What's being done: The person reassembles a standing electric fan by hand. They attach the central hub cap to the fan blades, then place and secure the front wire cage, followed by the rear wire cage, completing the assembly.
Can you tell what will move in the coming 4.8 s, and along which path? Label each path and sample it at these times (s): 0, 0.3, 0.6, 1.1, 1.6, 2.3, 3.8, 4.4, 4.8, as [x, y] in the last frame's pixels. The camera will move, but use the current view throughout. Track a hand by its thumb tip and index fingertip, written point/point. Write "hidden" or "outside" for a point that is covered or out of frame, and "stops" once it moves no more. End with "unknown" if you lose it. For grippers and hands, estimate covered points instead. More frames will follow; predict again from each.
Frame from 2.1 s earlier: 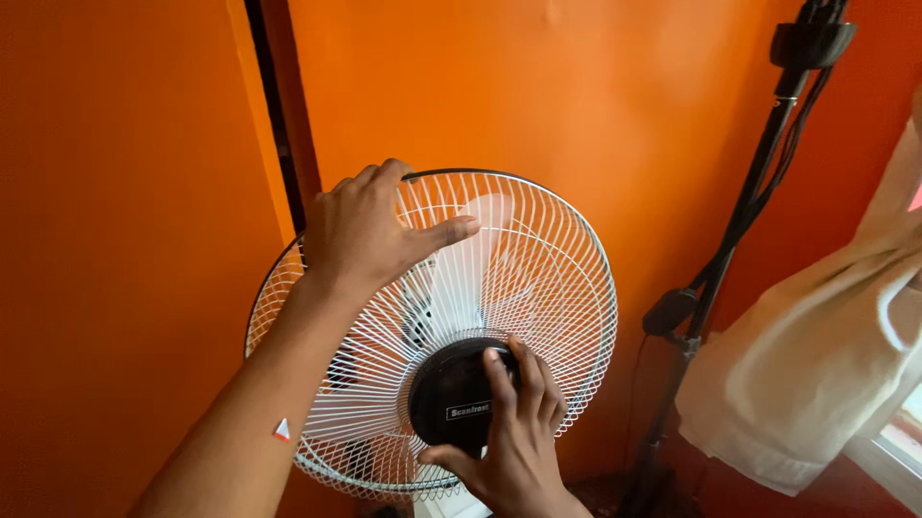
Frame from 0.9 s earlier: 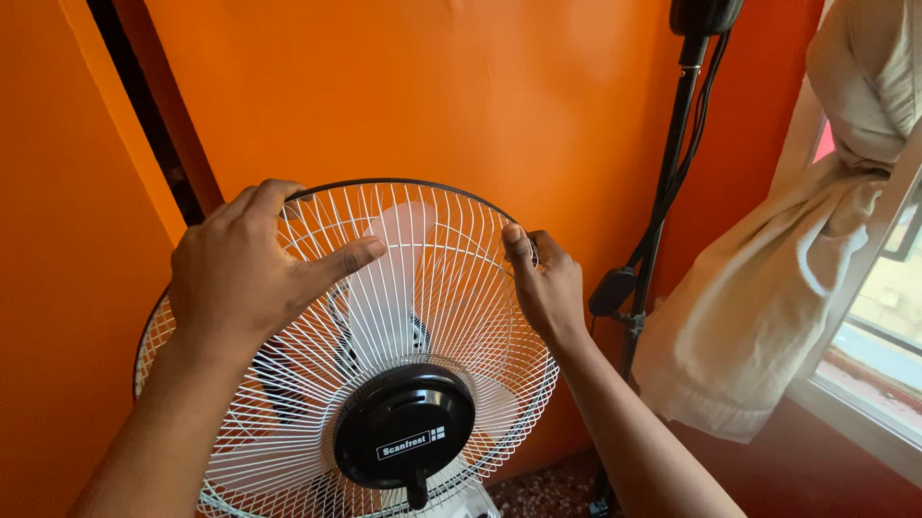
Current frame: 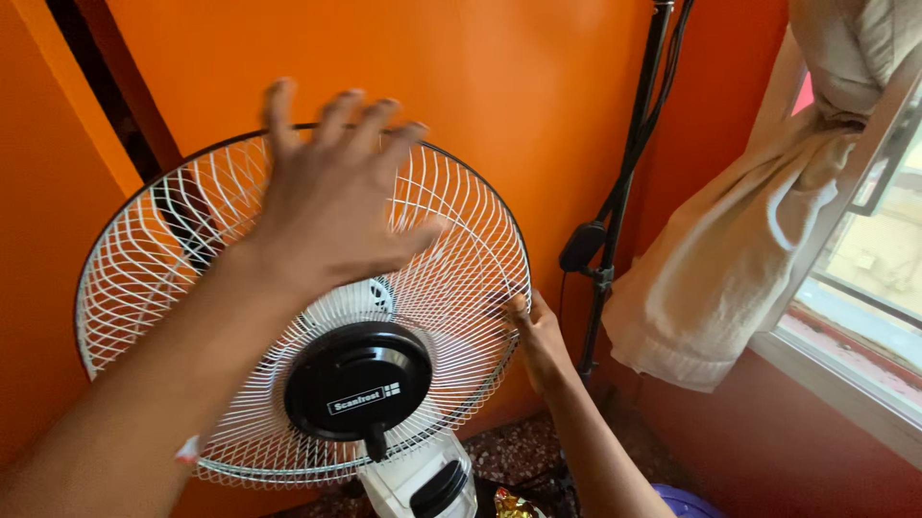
left hand: [432, 230]/[406, 124] [477, 289]/[460, 177] [477, 286]/[459, 184] [479, 277]/[460, 175] [479, 273]/[465, 183] [128, 318]/[47, 309] [166, 475]/[186, 468] [180, 512]/[197, 507] outside/[210, 487]
right hand: [517, 304]/[507, 287] [501, 331]/[503, 291] [496, 332]/[497, 297] [543, 339]/[494, 336] [531, 339]/[495, 330] [531, 330]/[494, 325] [524, 342]/[491, 343] [510, 366]/[480, 350] [499, 359]/[458, 343]

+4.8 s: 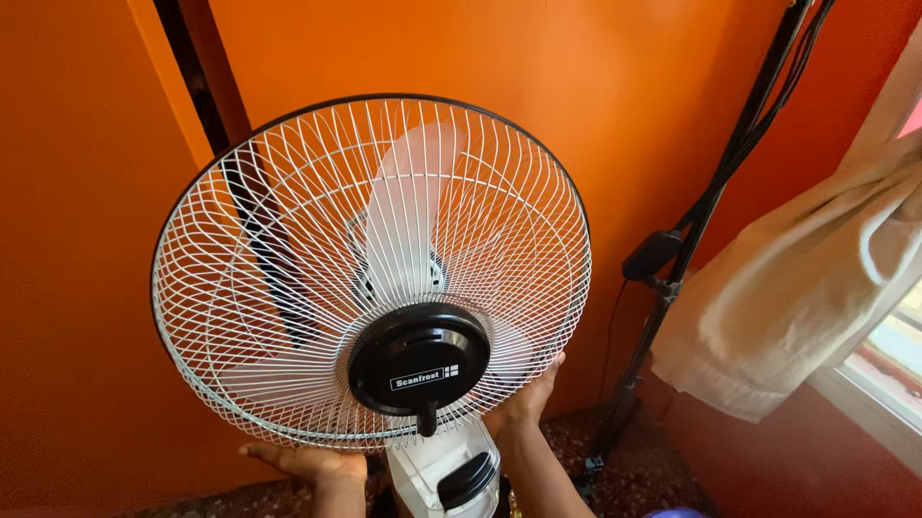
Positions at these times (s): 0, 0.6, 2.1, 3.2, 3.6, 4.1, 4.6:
standing fan with white wire cage: [392, 305] [386, 307] [355, 292] [355, 317] [348, 312] [359, 298] [361, 298]
left hand: [245, 460]/[268, 432] [380, 439]/[392, 431] [322, 415]/[319, 412] [427, 436]/[278, 398] [450, 393]/[385, 316] [439, 360]/[384, 301] [437, 369]/[335, 289]
right hand: [564, 358]/[519, 334] [488, 420]/[485, 429] [515, 389]/[509, 385] [499, 234]/[541, 215] [498, 233]/[538, 215] [496, 226]/[540, 209] [497, 222]/[545, 210]

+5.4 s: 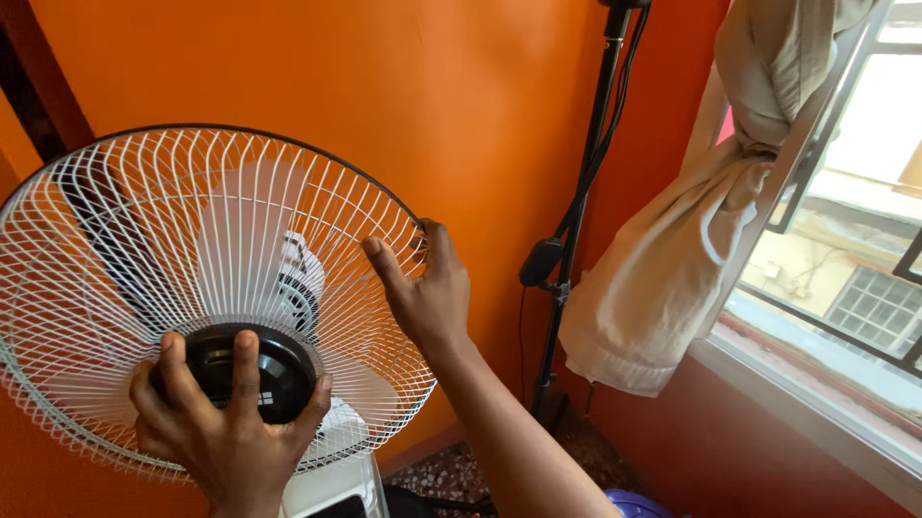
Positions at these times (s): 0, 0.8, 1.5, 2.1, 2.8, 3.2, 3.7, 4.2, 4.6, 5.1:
standing fan with white wire cage: [233, 328] [245, 339] [243, 357] [246, 354] [255, 353] [257, 341] [243, 342] [244, 352] [246, 346] [250, 336]
left hand: [326, 383]/[246, 335] [280, 260]/[192, 142] [326, 122]/[278, 181] [402, 237]/[362, 169] [417, 307]/[392, 209] [98, 181]/[30, 135] outside outside outside outside
right hand: [367, 244]/[415, 228] [385, 245]/[422, 223] [376, 239]/[417, 222] [414, 332]/[449, 293] [416, 385]/[437, 331] [439, 297]/[459, 250] [356, 202]/[393, 213] [374, 213]/[396, 230] [448, 273]/[438, 286] [474, 282]/[456, 321]

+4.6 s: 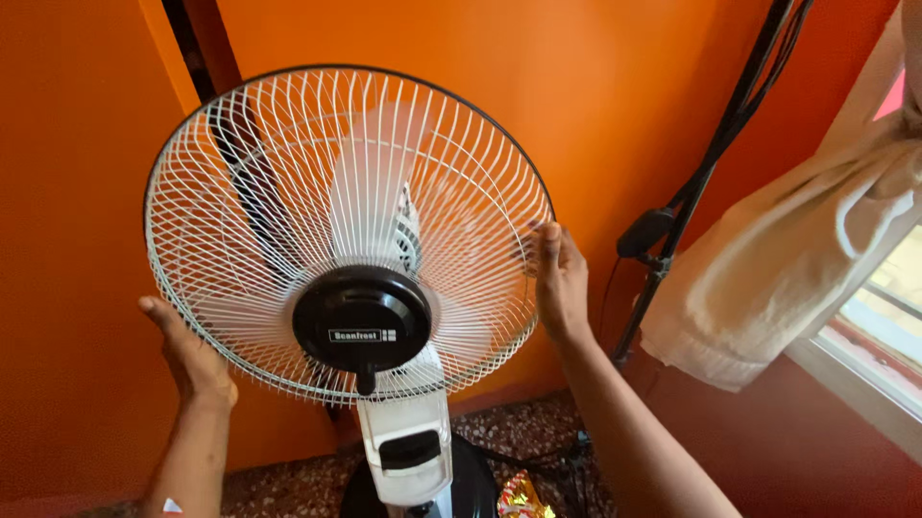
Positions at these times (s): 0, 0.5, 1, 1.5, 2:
standing fan with white wire cage: [356, 270] [358, 263] [359, 256] [357, 251] [345, 247]
left hand: [140, 307]/[159, 295] [154, 332]/[160, 338] [181, 349]/[187, 348] [262, 388]/[293, 353] [268, 397]/[296, 379]
right hand: [553, 230]/[536, 244] [576, 245]/[548, 283] [579, 254]/[544, 254] [562, 311]/[529, 300] [550, 311]/[516, 317]

